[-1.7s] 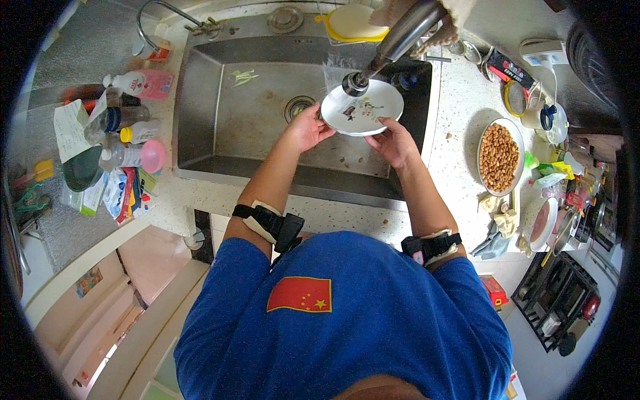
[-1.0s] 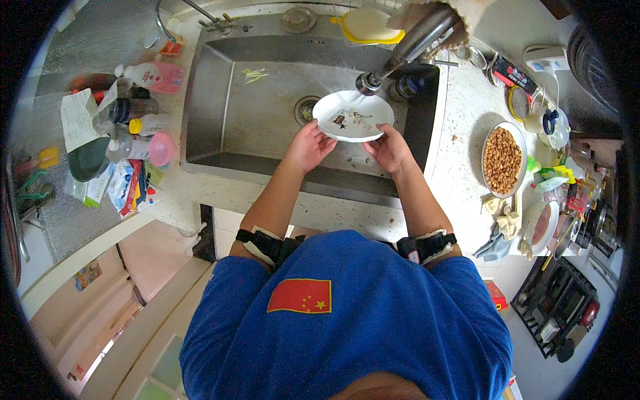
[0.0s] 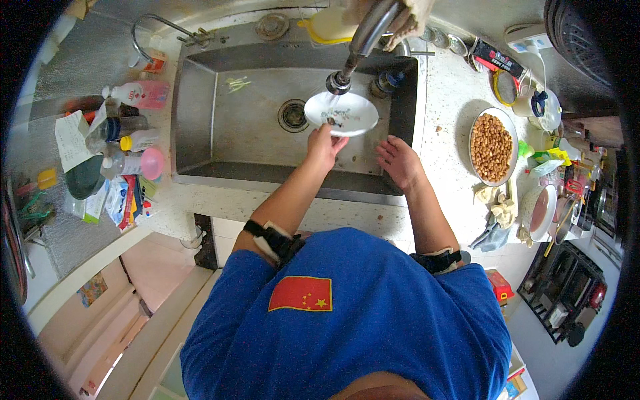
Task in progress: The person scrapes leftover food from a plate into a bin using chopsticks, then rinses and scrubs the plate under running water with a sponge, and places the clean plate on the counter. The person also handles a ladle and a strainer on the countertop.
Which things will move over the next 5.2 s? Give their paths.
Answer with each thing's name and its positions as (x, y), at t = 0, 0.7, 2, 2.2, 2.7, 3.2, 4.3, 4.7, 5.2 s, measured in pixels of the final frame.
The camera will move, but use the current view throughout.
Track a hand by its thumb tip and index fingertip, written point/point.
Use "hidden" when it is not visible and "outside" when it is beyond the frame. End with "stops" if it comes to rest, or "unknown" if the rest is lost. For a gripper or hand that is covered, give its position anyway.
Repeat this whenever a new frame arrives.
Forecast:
white patterned plate: (341, 113) (326, 115) (346, 112) (350, 101) (328, 100) (328, 98) (323, 121) (318, 114) (319, 118)
yellow and white sponge: (331, 25) (331, 25) (331, 25) (331, 25) (347, 18) (326, 2) (348, 108) (343, 122) (291, 108)
left hand: (330, 124)/(333, 122) (317, 122)/(319, 121) (304, 105)/(318, 111) (286, 98)/(285, 98) (355, 35)/(349, 13) (315, 18)/(302, 3) (340, 117)/(340, 109) (335, 137)/(343, 116) (298, 112)/(290, 108)
right hand: (393, 137)/(387, 138) (353, 156)/(359, 125) (382, 114)/(369, 117) (359, 117)/(357, 110) (333, 117)/(336, 109) (334, 122)/(339, 109) (339, 143)/(345, 117) (344, 139)/(342, 118) (336, 145)/(339, 118)

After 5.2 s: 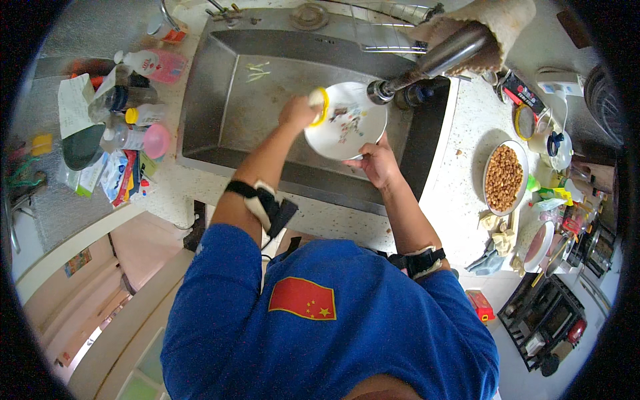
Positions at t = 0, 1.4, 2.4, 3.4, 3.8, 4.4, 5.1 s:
white patterned plate: (346, 121) (353, 125) (375, 123) (340, 102) (344, 112) (339, 120) (330, 122)
yellow and white sponge: (317, 106) (382, 133) (349, 94) (379, 25) stops
left hand: (322, 111)/(313, 105) (366, 140)/(376, 119) (349, 80)/(348, 90) (327, 110)/(325, 108) (342, 121)/(339, 112) (328, 117)/(336, 108) (300, 135)/(301, 124)
right hand: (359, 151)/(365, 125) (372, 147)/(363, 133) (381, 146)/(386, 126) (359, 119)/(360, 120) (353, 102)/(347, 103) (344, 111)/(344, 111) (362, 125)/(356, 126)

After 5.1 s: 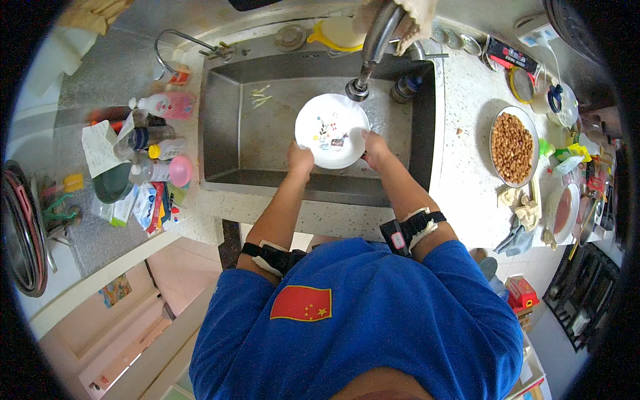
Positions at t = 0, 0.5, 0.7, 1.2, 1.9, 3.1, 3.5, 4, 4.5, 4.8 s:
white patterned plate: (332, 131) (334, 105) (335, 117) (361, 100) (356, 110) (321, 134) (283, 161) (271, 130) (512, 218) (537, 299)
metal faucet lever: (437, 55) (437, 55) (437, 55) (437, 55) (441, 58) (428, 40) (428, 40) (428, 40) hidden hidden
left hand: (306, 149)/(306, 139) (332, 113)/(339, 104) (323, 127)/(333, 123) (354, 120)/(354, 113) (326, 117)/(330, 103) (275, 143)/(280, 132) (243, 157)/(250, 147) (232, 147)/(238, 125) (507, 212)/(532, 185) (545, 270)/(553, 261)
right hand: (362, 129)/(358, 130) (341, 116)/(358, 102) (340, 104)/(357, 92) (390, 120)/(390, 115) (437, 53)/(433, 66) (372, 134)/(369, 124) (318, 157)/(315, 147) (309, 148)/(308, 137) (508, 245)/(511, 231) (523, 317)/(524, 308)

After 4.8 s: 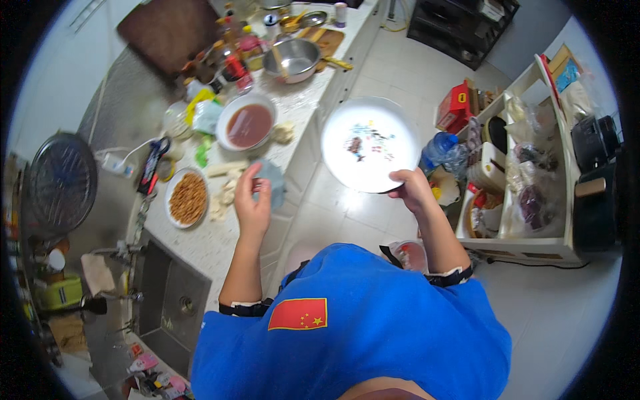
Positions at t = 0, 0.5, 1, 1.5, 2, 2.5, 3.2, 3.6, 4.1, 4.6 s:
white patterned plate: (370, 145) (448, 81) (426, 29) (415, 34) (404, 27) (365, 46) (365, 56) hidden hidden hidden
white dish rack drawer: (335, 90) (335, 90) (335, 90) (352, 61) (378, 74) (400, 84) (403, 91) (390, 86) (347, 87) (347, 87)
left hand: (266, 181)/(259, 166) (370, 75)/(366, 72) (369, 72)/(355, 70) (354, 83)/(345, 81) (379, 84)/(379, 88) (396, 96)/(403, 96) (402, 95)/(409, 97) (388, 91)/(392, 91) (363, 69)/(355, 71) (343, 71)/(345, 78)
right hand: (392, 173)/(388, 166) (456, 97)/(452, 99) (441, 38)/(438, 42) (428, 32)/(427, 38) (417, 25)/(415, 31) (375, 48)/(373, 53) (363, 57)/(363, 62) (397, 42)/(393, 46) (378, 39)/(374, 42) (370, 41)/(365, 45)

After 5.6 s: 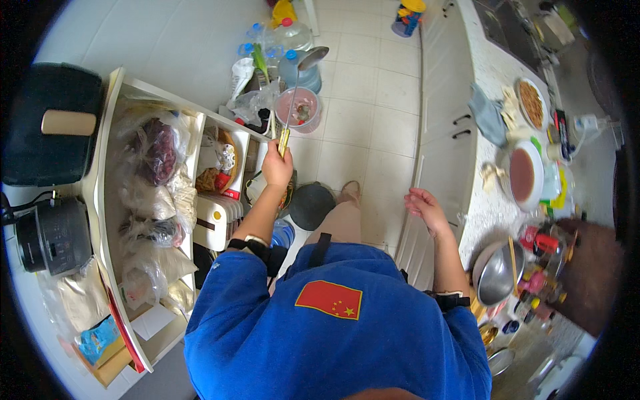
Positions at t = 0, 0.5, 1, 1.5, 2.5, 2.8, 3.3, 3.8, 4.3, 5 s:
steel ladle with yellow handle: (294, 100) (280, 105) (291, 113) (436, 138) (468, 281) (466, 277) (483, 307) (463, 308) stops
large wire mesh strainer: (501, 360) (501, 360) (501, 360) (501, 360) (501, 360) (501, 360) (510, 374) (550, 365) (471, 151) (298, 102)
left hand: (289, 150)/(280, 144) (285, 144)/(277, 145) (295, 143)/(289, 146) (373, 197)/(389, 183) (443, 267)/(442, 262) (446, 262)/(446, 252) (472, 301)/(476, 299) (489, 343)/(486, 343) (366, 233)/(385, 247) (294, 162)/(286, 159)
right hand: (413, 198)/(410, 192) (392, 175)/(391, 173) (387, 177)/(385, 173) (427, 197)/(424, 182) (436, 373)/(439, 368) (466, 350)/(465, 357) (471, 349)/(470, 352) (499, 335)/(508, 338) (375, 219)/(408, 198) (348, 214)/(352, 208)

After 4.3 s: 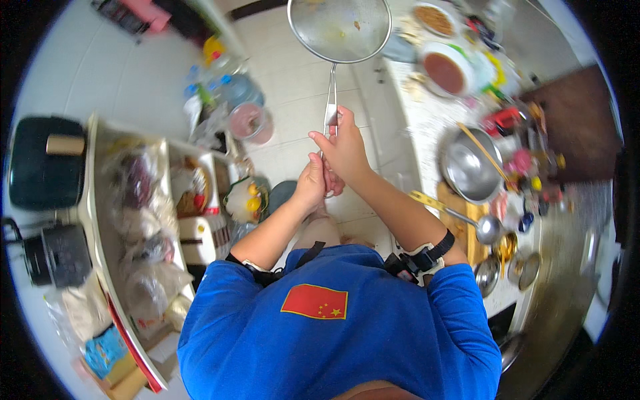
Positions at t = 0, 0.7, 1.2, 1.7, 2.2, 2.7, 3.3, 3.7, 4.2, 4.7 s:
large wire mesh strainer: (339, 22) (248, 94) (237, 92) (239, 94) (219, 67) (247, 72) (319, 17) (519, 141) (563, 218) (555, 277)
left hand: (314, 153)/(345, 168) (257, 151)/(250, 151) (259, 150)/(251, 148) (260, 150)/(252, 149) (245, 145)/(245, 140) (253, 157)/(253, 152) (283, 126)/(291, 125) (392, 181)/(399, 184) (480, 232)/(480, 228) (493, 268)/(492, 266)
right hand: (320, 139)/(345, 114) (318, 177)/(321, 171) (341, 178)/(343, 173) (340, 181)/(342, 176) (343, 166)/(344, 160) (379, 176)/(382, 170) (374, 161)/(376, 150) (442, 221)/(447, 206) (461, 326)/(466, 319) (497, 296)/(496, 286)

